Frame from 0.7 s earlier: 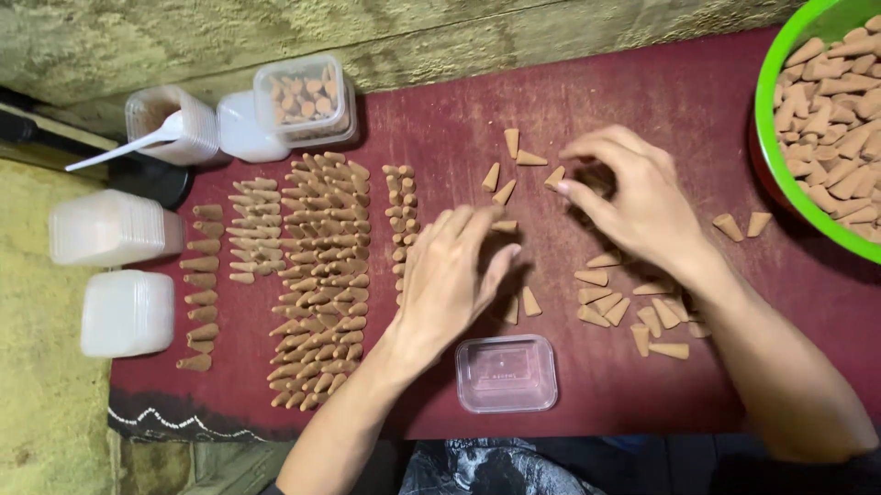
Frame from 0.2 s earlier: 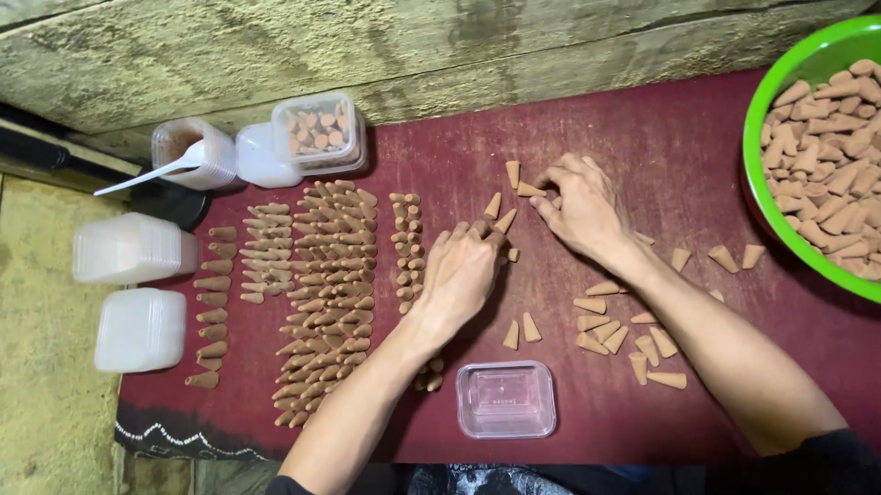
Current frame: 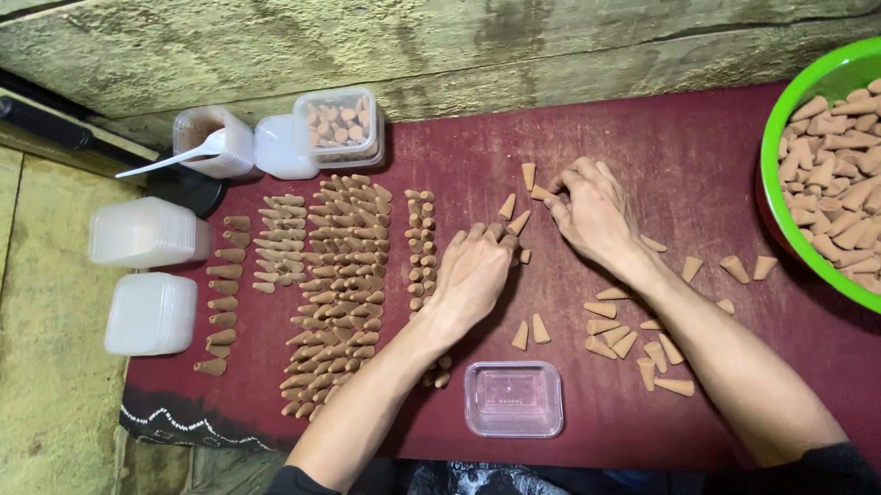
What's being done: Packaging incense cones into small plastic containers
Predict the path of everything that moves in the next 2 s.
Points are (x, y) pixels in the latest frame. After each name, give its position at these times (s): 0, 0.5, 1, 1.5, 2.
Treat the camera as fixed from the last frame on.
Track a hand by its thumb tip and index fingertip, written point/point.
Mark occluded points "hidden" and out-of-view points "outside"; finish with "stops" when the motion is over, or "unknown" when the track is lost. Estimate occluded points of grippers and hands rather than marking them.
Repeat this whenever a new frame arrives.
tan incense cone: (541, 194) (504, 198) hidden hidden hidden
left hand: (501, 262)/(510, 245) (480, 246)/(483, 243) (452, 211)/(448, 212) (449, 213)/(451, 205) (451, 220)/(450, 206)
right hand: (550, 203)/(554, 193) (511, 201)/(506, 190) (459, 193)/(454, 182) (458, 194)/(448, 180) (467, 198)/(455, 176)

